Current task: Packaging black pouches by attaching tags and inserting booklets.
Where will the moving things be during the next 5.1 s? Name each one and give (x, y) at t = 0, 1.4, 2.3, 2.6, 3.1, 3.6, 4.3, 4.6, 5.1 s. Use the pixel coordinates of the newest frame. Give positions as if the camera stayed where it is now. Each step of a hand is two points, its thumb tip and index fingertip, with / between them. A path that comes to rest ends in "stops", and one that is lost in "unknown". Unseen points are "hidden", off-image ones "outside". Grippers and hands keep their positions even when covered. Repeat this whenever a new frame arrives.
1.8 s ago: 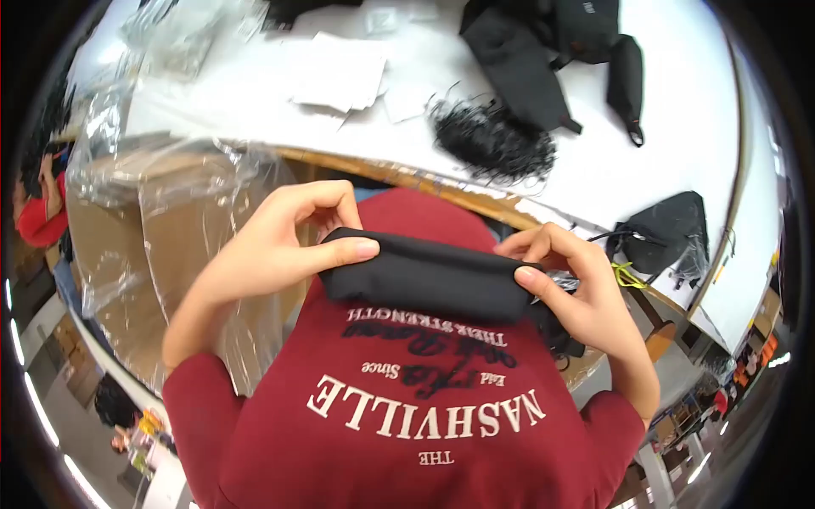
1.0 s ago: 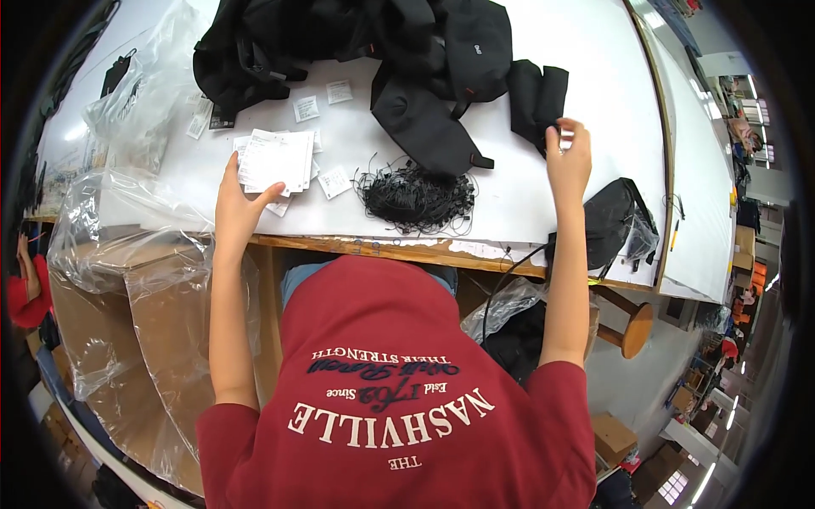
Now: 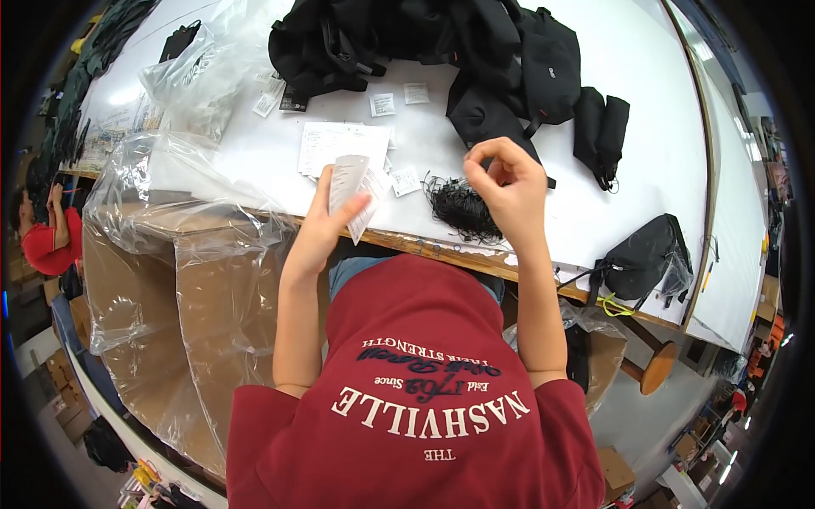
black fabric pouch: (488, 123) (488, 123) (488, 123) (488, 123) (490, 134) (456, 184) (449, 197) stops
black and white paper hang tags: (353, 195) (412, 226) (472, 263) (505, 252) (557, 258) (458, 246) (454, 259) (480, 237) (470, 256)
black tag string: (474, 155) (445, 204) (483, 230) (524, 229) (581, 253) (449, 233) (466, 240) (478, 256) (479, 260)
left hand: (361, 195)/(342, 163) (421, 229)/(416, 215) (478, 235)/(475, 231) (524, 220)/(517, 215) (534, 190)/(539, 182) (435, 236)/(433, 224) (422, 230)/(422, 225) (461, 258)/(458, 250) (466, 265)/(463, 259)
right hand: (470, 165)/(474, 167) (448, 216)/(458, 206) (491, 225)/(490, 228) (529, 242)/(519, 243) (570, 260)/(566, 261) (459, 238)/(462, 230) (501, 246)/(510, 239) (496, 257)/(501, 235) (489, 261)/(504, 236)

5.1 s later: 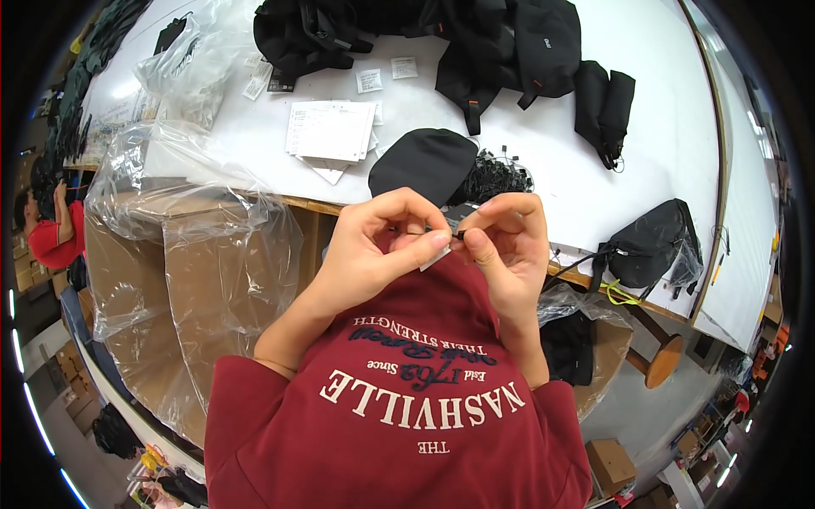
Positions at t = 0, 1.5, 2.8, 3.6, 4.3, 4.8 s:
black fabric pouch: (423, 167) (452, 193) (431, 263) (411, 282) (410, 233) (400, 279)
black and white paper hang tags: (448, 232) (467, 228) (484, 218) (484, 218) (474, 272) (575, 200)
black tag string: (457, 235) (505, 216) hidden hidden hidden (509, 225)
left hand: (443, 241)/(440, 235) (463, 181)/(478, 194) (410, 287)/(422, 279) (402, 311)/(395, 310) (387, 254)/(377, 243) (385, 298)/(375, 293)
right hand: (468, 237)/(486, 210) (524, 211)/(550, 197) (465, 267)/(468, 257) (441, 316)/(438, 306) (459, 282)/(467, 249) (610, 229)/(568, 210)

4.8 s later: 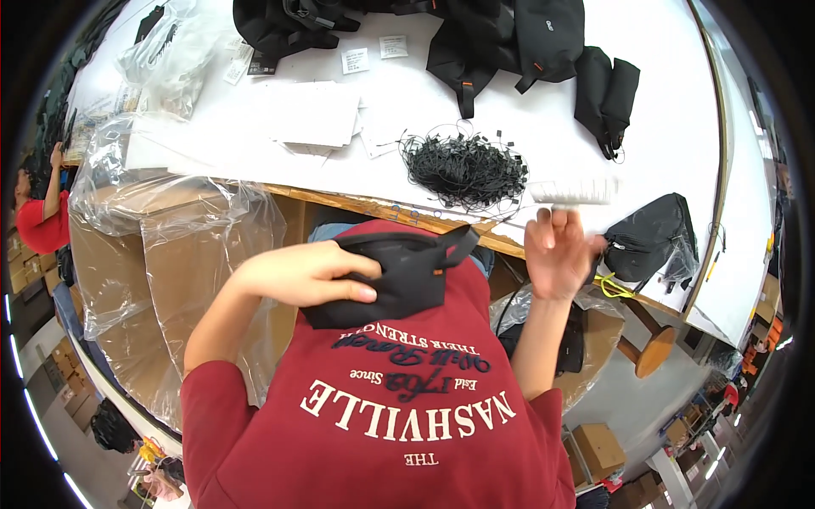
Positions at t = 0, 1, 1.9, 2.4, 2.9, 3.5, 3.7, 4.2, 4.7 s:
black fabric pouch: (386, 274) (416, 239) (410, 218) (410, 132) (389, 130) (435, 192) (438, 199) stops
black and white paper hang tags: (573, 192) (460, 190) hidden hidden hidden hidden hidden hidden hidden
small white desiccant packet: (355, 60) (355, 60) (372, 48) hidden hidden hidden hidden hidden hidden
left hand: (370, 293)/(361, 286) (398, 259)/(403, 238) (371, 56)/(362, 48) (311, 133)/(297, 78) (383, 146)/(385, 118) (433, 215)/(446, 160) (433, 223)/(451, 169) (429, 208)/(445, 163) (431, 205)/(447, 158)
right hand: (610, 226)/(566, 203) (474, 210)/(489, 230) (457, 265)/(457, 250) (465, 213)/(467, 189) (476, 200)/(470, 198) (491, 147)/(511, 116) (491, 159)/(508, 132) (481, 161)/(494, 125) (491, 150)/(509, 137)

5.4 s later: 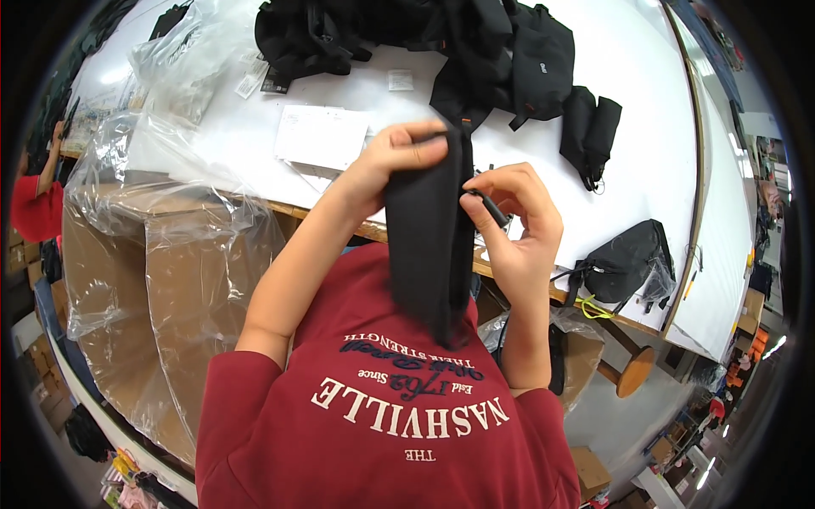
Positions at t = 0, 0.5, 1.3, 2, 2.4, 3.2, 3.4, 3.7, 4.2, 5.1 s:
black fabric pouch: (429, 235) (382, 170) (397, 161) (438, 227) (429, 229) (414, 298) (407, 327) (403, 332) (444, 282) (629, 142)
left hand: (444, 147)/(457, 147) (377, 64)/(389, 74) (370, 72)/(386, 73) (377, 230)/(376, 152) (380, 234)/(379, 195) (340, 333)/(354, 299) (341, 358)/(349, 318) (367, 325)/(352, 310) (380, 239)/(375, 236) (329, 143)/(286, 110)
right hand: (462, 201)/(472, 186) (423, 265)/(421, 253) (448, 242)/(459, 205) (481, 215)/(507, 178) (484, 222)/(500, 192) (479, 342)/(481, 315) (479, 351)/(489, 310) (471, 331)/(480, 323) (497, 290)/(498, 279) (579, 151)/(589, 147)

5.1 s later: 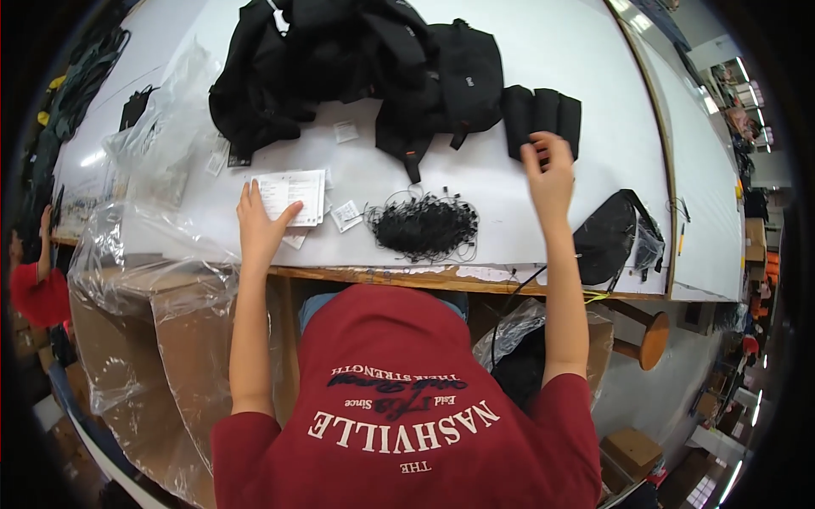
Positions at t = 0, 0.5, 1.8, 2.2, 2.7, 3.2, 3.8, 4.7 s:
black fabric pouch: hidden hidden hidden hidden (335, 59) (402, 86) (391, 183) (375, 200)
black and white paper hang tags: (285, 199) (275, 207) (347, 249) (364, 281) (381, 240) (409, 241) (407, 244) (389, 276)
black tag string: hidden (376, 201) (373, 216) (378, 246) (394, 238) (417, 215) (415, 223) (418, 245)
left hand: (297, 205)/(253, 182) (280, 208)/(268, 199) (357, 247)/(359, 229) (369, 247)/(372, 249) (351, 107)/(343, 94) (407, 145)/(397, 134) (404, 222)/(408, 216) (403, 249)/(403, 249)
right hand: (525, 151)/(533, 144) (368, 204)/(375, 200) (377, 232)/(383, 207) (384, 253)/(389, 248) (396, 245)/(399, 250) (420, 220)/(419, 222) (417, 229)/(418, 220) (427, 240)/(430, 220)

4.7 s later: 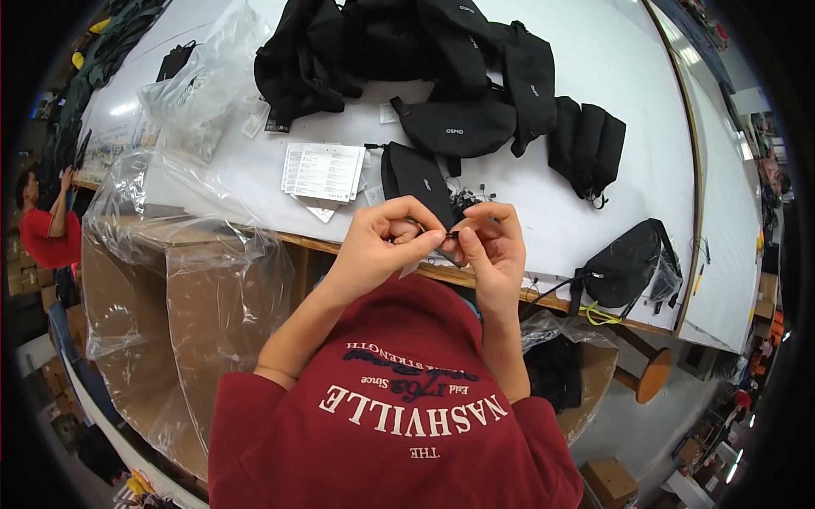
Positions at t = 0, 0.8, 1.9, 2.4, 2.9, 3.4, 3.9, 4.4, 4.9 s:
black fabric pouch: (415, 182) (410, 199) (413, 227) (376, 273) (342, 270) (388, 277) (398, 272) (399, 267) (406, 250)
black and white paper hang tags: (418, 261) hidden hidden (450, 291) (506, 261) (486, 209) (405, 253) hidden hidden
black tag string: (451, 234) hidden hidden hidden (440, 259) (458, 248) hidden hidden hidden
small white desiccant packet: (378, 195) (378, 195) (378, 195) (378, 195) (378, 195) (378, 195) (378, 195) (385, 192) (411, 179)
left hand: (436, 235)/(435, 236) (448, 306)/(445, 298) (388, 275)/(391, 269) (359, 290)/(353, 272) (327, 280)/(319, 269) (365, 294)/(365, 279) (399, 293)/(401, 273) (379, 206)/(376, 181) (394, 190)/(393, 174)
right hand: (461, 231)/(467, 211) (404, 215)/(424, 205) (445, 188)/(458, 194) (434, 314)/(424, 258) (519, 275)/(522, 255) (497, 213)/(508, 199) (426, 267)/(414, 238) (424, 301)/(433, 282) (438, 285)/(439, 273)

